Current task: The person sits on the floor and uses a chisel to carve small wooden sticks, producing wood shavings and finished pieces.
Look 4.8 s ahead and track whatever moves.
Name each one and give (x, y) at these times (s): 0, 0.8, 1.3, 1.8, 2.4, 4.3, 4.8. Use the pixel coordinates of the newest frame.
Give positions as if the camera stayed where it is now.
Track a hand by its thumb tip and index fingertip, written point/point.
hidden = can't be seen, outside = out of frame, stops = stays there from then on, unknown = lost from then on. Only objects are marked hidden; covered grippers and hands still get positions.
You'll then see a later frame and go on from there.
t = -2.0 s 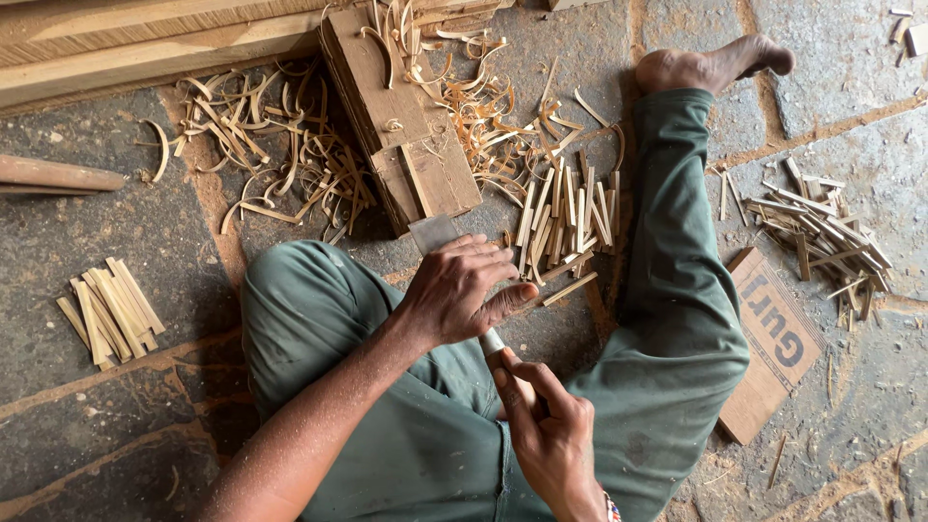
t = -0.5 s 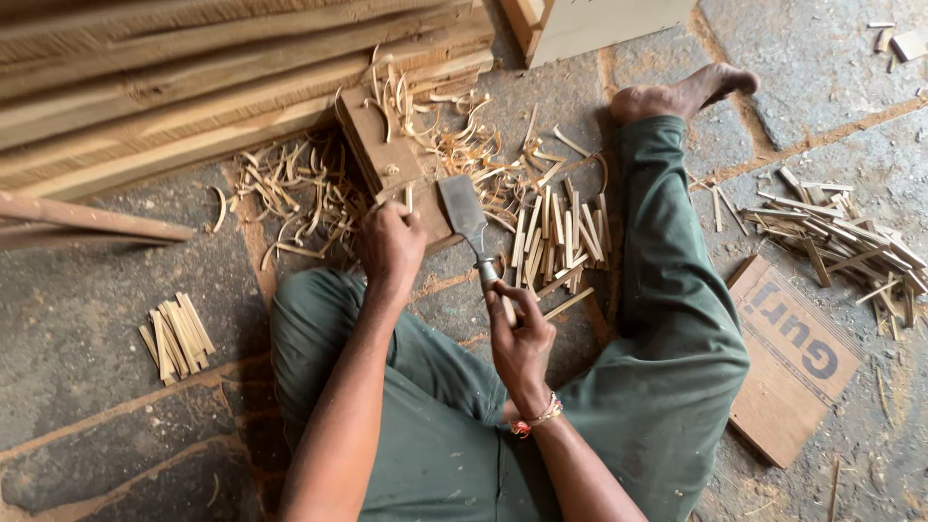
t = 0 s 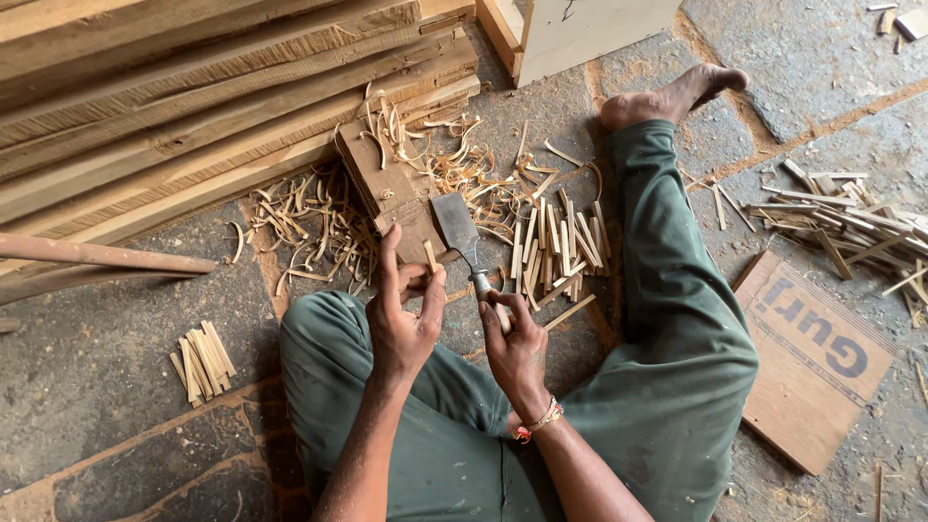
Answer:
wide-blade chisel: (476, 270) (474, 267) (475, 268) (475, 268) (477, 269) (470, 267) (602, 217)
thin wooden stick: (431, 258) (399, 298) (441, 368) (463, 365) (406, 324) (195, 380) (195, 380)
left hand: (437, 276)/(404, 235) (411, 308)/(415, 284) (475, 350)/(449, 300) (467, 355)/(471, 314) (403, 321)/(410, 305) unknown
right hand: (486, 307)/(491, 298) (485, 307)/(490, 298) (485, 307)/(490, 298) (489, 310)/(492, 297) (487, 303)/(493, 293) (474, 307)/(487, 297) (589, 270)/(605, 263)

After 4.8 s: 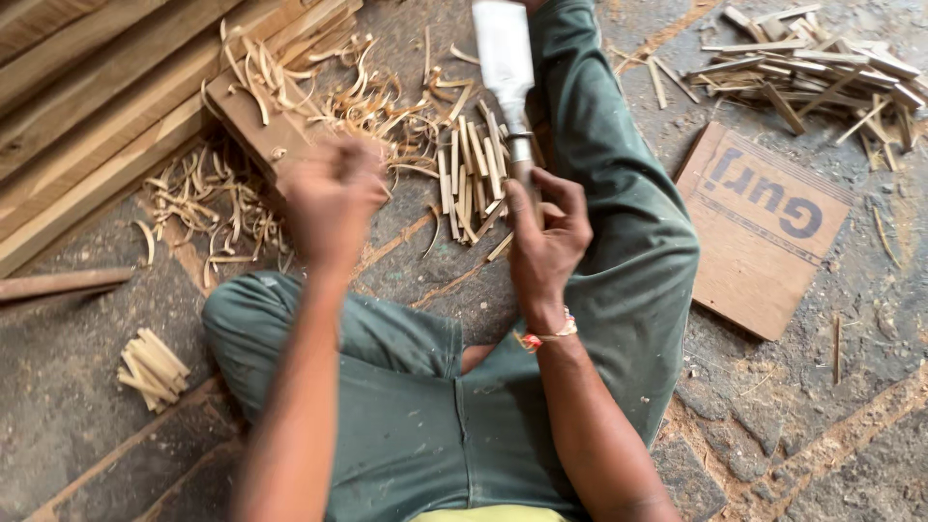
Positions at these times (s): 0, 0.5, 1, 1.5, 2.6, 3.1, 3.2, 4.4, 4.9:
wide-blade chisel: (516, 123) (547, 124) (541, 130) (493, 144) (410, 204) (409, 203) (411, 204) (415, 206) (418, 203)
thin wooden stick: (444, 181) (440, 181) (434, 164) (307, 181) (326, 207) (322, 198) (318, 200) (338, 182) (332, 185)
left hand: (367, 149)/(368, 155) (439, 169)/(437, 178) (435, 160)/(430, 156) (298, 192)/(288, 176) (329, 209)/(312, 198) (294, 200)/(288, 189) (289, 199)/(292, 190) (344, 183)/(338, 187) (323, 171)/(320, 172)
right hand: (513, 187)/(532, 176) (540, 182)/(556, 174) (535, 182)/(550, 175) (496, 196)/(513, 184) (431, 246)/(445, 230) (429, 246)/(442, 230) (430, 247)/(443, 230) (433, 249)/(447, 233) (437, 246)/(447, 221)

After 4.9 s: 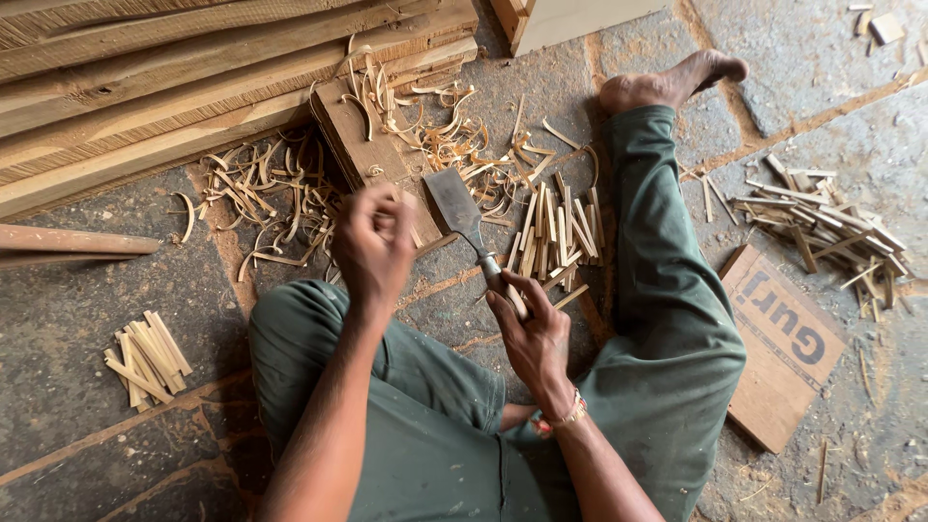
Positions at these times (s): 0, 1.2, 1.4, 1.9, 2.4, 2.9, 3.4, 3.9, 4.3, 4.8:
wide-blade chisel: (483, 252) (483, 327) (481, 324) (477, 307) (463, 256) (486, 316) (481, 307) (453, 260) (487, 272) (482, 271)
thin wooden stick: (410, 228) (410, 228) (410, 228) (410, 228) (410, 228) (410, 228) (410, 228) (407, 217) (405, 209) (392, 201)
left hand: (411, 202)/(402, 200) (540, 329)/(508, 326) (543, 332)/(520, 314) (507, 296)/(511, 287) (505, 247)/(503, 222) (533, 318)/(506, 315) (524, 311)/(516, 288) (496, 244)/(494, 198) (407, 217)/(400, 225) (402, 210)/(390, 214)
right hand: (494, 298)/(505, 276) (513, 390)/(516, 361) (510, 388)/(513, 363) (494, 360)/(494, 350) (486, 306)/(488, 282) (525, 381)/(527, 352) (508, 370)/(507, 351) (476, 305)/(475, 292) (509, 319)/(510, 302) (503, 317)/(504, 300)

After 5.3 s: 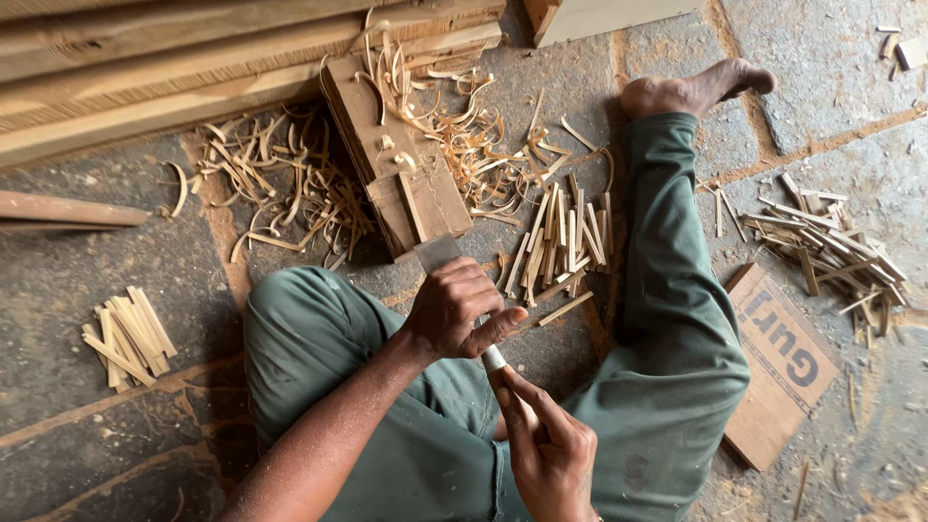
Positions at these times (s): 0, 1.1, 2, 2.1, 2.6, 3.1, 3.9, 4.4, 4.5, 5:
wide-blade chisel: (477, 325) (477, 324) (454, 252) (455, 253) (450, 258) (453, 258) (478, 329) (476, 327) (475, 323) (460, 257)
left hand: (524, 317)/(494, 315) (526, 309)/(488, 320) (500, 229)/(504, 176) (495, 222)/(497, 172) (405, 163)/(400, 161) (299, 120)/(239, 99) (529, 354)/(487, 326) (516, 336)/(511, 307) (509, 330)/(511, 302) (502, 253)/(513, 221)
right hand: (505, 395)/(509, 366) (512, 399)/(515, 368) (476, 309)/(475, 304) (474, 310)/(475, 307) (468, 307)/(469, 299) (475, 307)/(473, 296) (517, 400)/(515, 371) (498, 396)/(497, 390) (495, 392)/(495, 387) (482, 315)/(480, 313)

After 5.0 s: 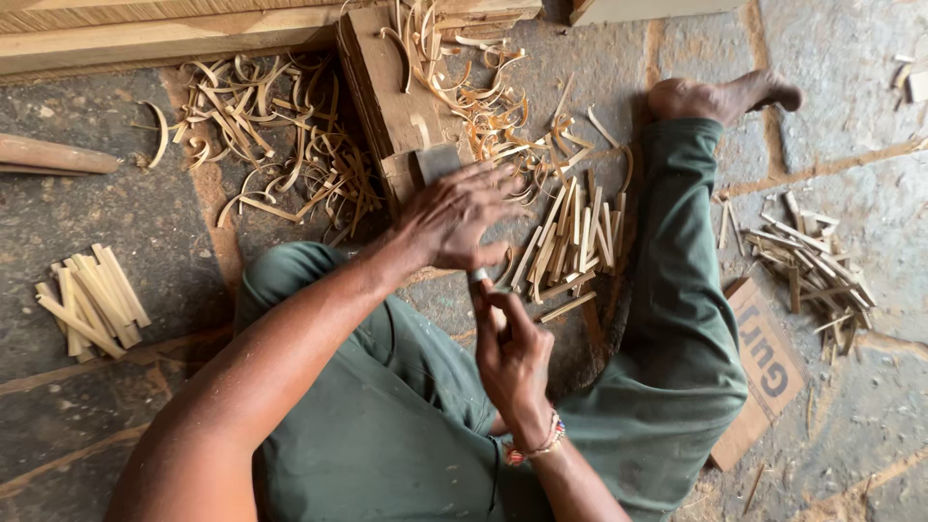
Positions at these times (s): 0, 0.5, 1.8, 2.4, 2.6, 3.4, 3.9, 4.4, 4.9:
wide-blade chisel: (468, 244) (504, 238) (491, 246) (502, 323) (498, 323) (486, 321) (466, 242) (520, 245) (499, 315)
thin wooden stick: (433, 186) (433, 186) (414, 165) (434, 185) stops
left hand: (510, 243)/(523, 209) (430, 193)/(426, 189) (415, 177)/(408, 172) (558, 348)/(505, 329) (555, 339)/(501, 326) (523, 324)/(519, 304) (502, 252)/(506, 226) (546, 281)/(550, 230) (556, 349)/(507, 323)
right hand: (489, 308)/(487, 306) (515, 298)/(515, 278) (503, 295)/(503, 279) (536, 395)/(537, 371) (530, 396)/(531, 368) (510, 395)/(510, 385) (490, 312)/(490, 313) (534, 310)/(527, 297) (528, 394)/(532, 367)

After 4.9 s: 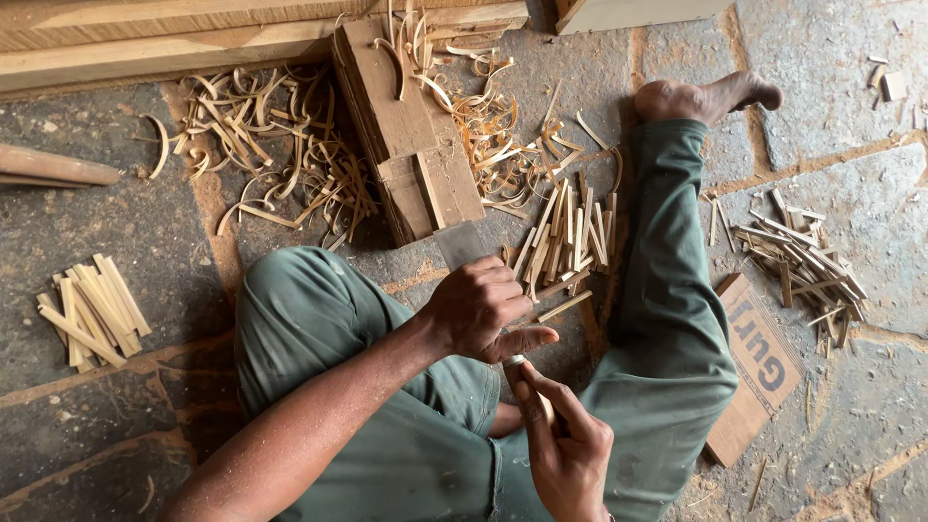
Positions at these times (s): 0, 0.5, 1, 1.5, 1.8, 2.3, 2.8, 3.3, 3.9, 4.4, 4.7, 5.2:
wide-blade chisel: (496, 315) (486, 305) (467, 241) (518, 276) (486, 321) (478, 306) (461, 242) (495, 285) (473, 294) (460, 235) (509, 251) (493, 265)
thin wooden stick: (431, 190) (431, 190) (431, 190) (431, 190) (431, 190) (431, 190) (431, 190) (431, 190) (431, 190) (431, 190) (431, 190) (417, 173)
left hand: (553, 345)/(504, 322) (537, 330)/(531, 274) (521, 237)/(517, 191) (552, 319)/(551, 266) (546, 339)/(522, 312) (533, 311)/(523, 272) (516, 223)/(507, 187) (535, 289)/(528, 256) (525, 280)/(514, 253) (512, 204)/(512, 166) (442, 192)/(435, 189) (419, 189)/(409, 194)
right hand: (527, 392)/(530, 365) (508, 379)/(509, 373) (487, 298)/(488, 296) (540, 349)/(541, 330) (520, 392)/(523, 362) (501, 379)/(500, 373) (482, 296)/(483, 295) (517, 350)/(519, 329) (495, 368)/(494, 358) (484, 294)/(484, 293) (525, 310)/(523, 295) (509, 318)/(509, 305)

